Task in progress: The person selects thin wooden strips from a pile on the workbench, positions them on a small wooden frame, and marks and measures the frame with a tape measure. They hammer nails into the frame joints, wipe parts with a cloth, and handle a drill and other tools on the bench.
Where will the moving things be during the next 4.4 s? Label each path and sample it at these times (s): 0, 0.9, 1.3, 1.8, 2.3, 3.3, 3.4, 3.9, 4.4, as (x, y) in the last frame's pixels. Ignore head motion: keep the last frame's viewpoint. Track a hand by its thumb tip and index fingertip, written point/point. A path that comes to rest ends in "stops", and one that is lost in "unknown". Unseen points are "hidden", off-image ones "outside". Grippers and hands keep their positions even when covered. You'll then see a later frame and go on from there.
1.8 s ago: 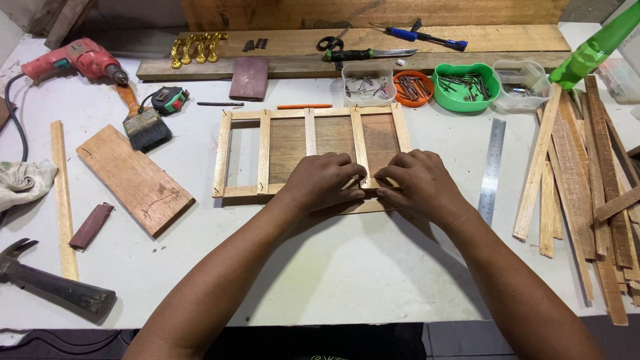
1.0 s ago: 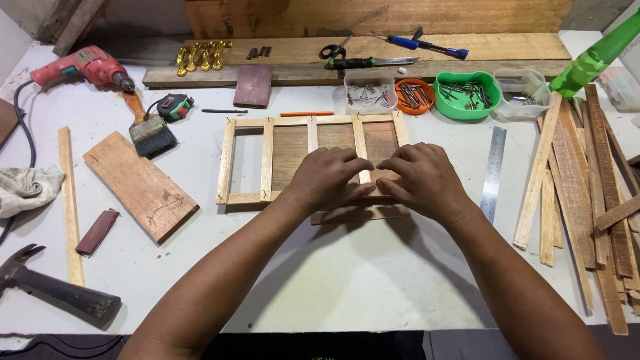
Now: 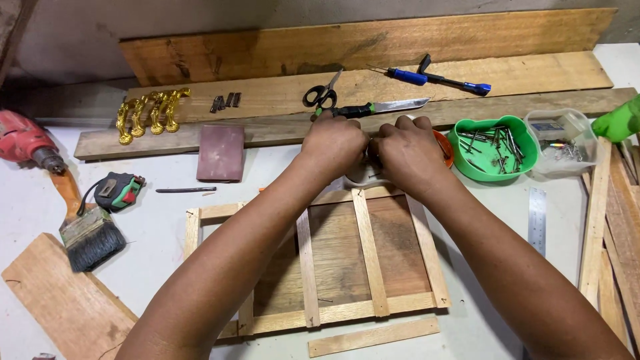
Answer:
small metal nail: hidden (373, 140) (371, 141) (380, 200) (385, 315) (370, 326) (371, 326) (368, 329) (370, 334)
left hand: (357, 151)/(350, 149) (372, 133)/(364, 134) (370, 134)/(361, 137) (382, 191)/(365, 188) (369, 329)/(368, 280) (375, 330)/(358, 296) (376, 328)/(359, 296) (373, 330)/(359, 298) (372, 332)/(360, 299)
right hand: (383, 162)/(381, 152) (382, 142)/(382, 139) (377, 144)/(380, 137) (383, 202)/(387, 192) (390, 298)/(392, 286) (376, 313)/(382, 305) (377, 314)/(383, 304) (375, 320)/(378, 308) (378, 321)/(378, 306)

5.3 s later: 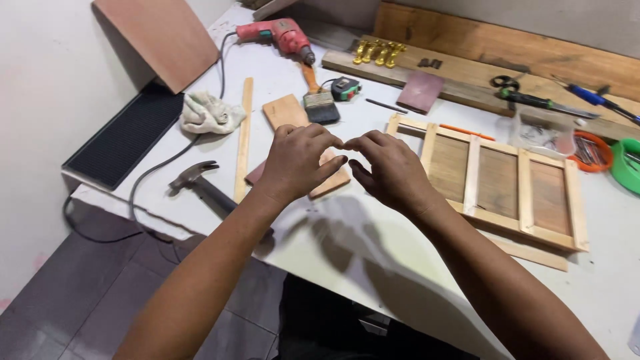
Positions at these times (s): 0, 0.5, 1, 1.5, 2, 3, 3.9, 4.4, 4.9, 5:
claw hammer with black handle: (217, 199) (217, 199) (225, 193) (245, 174) (435, 187) (620, 233) (612, 240) (611, 243) (608, 242) (607, 236)
small metal nail: (527, 224) (527, 224) (527, 224) (527, 224) (527, 224) (512, 215) (508, 216) (508, 217) (510, 224) (510, 225)
left hand: (342, 161)/(338, 146) (232, 185)/(229, 173) (199, 183)/(197, 165) (212, 157)/(210, 138) (398, 143)/(403, 126) (509, 230)/(507, 203) (508, 233)/(500, 205) stops
right hand: (352, 165)/(347, 148) (243, 196)/(233, 176) (227, 201)/(214, 178) (252, 188)/(237, 149) (413, 173)/(420, 137) (567, 223)/(573, 212) (555, 231)/(556, 216) (554, 233)/(555, 218) (551, 232)/(550, 218) (557, 230)/(560, 218)

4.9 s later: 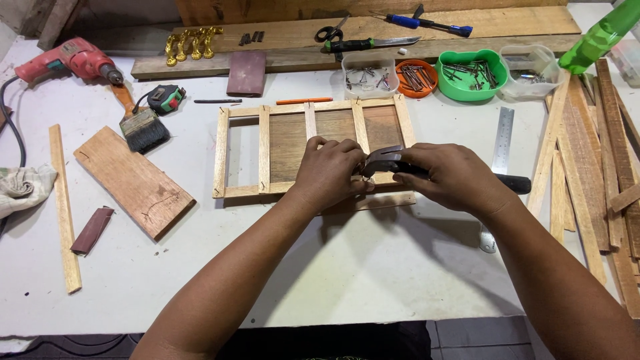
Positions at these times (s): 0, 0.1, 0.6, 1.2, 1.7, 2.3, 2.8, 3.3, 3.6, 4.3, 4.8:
claw hammer with black handle: (438, 173) (436, 167) (434, 167) (414, 168) (271, 174) (110, 258) (64, 296) (73, 306) stops
left hand: (373, 194)/(361, 164) (373, 192)/(360, 162) (372, 193)/(360, 163) (365, 172)/(354, 133) (233, 180)/(224, 155) (68, 279)/(61, 259) (22, 315)/(18, 301) (71, 252)/(73, 234) (151, 201)/(156, 190) (304, 175)/(308, 162) (311, 167)/(313, 151)
right hand: (398, 179)/(396, 165) (402, 175)/(404, 161) (404, 176)/(401, 158) (383, 168)/(389, 149) (260, 190)/(258, 164) (102, 273)/(93, 256) (50, 311)/(45, 293) (75, 273)/(63, 257) (164, 219)/(162, 201) (312, 184)/(316, 165) (316, 169)/(321, 155)

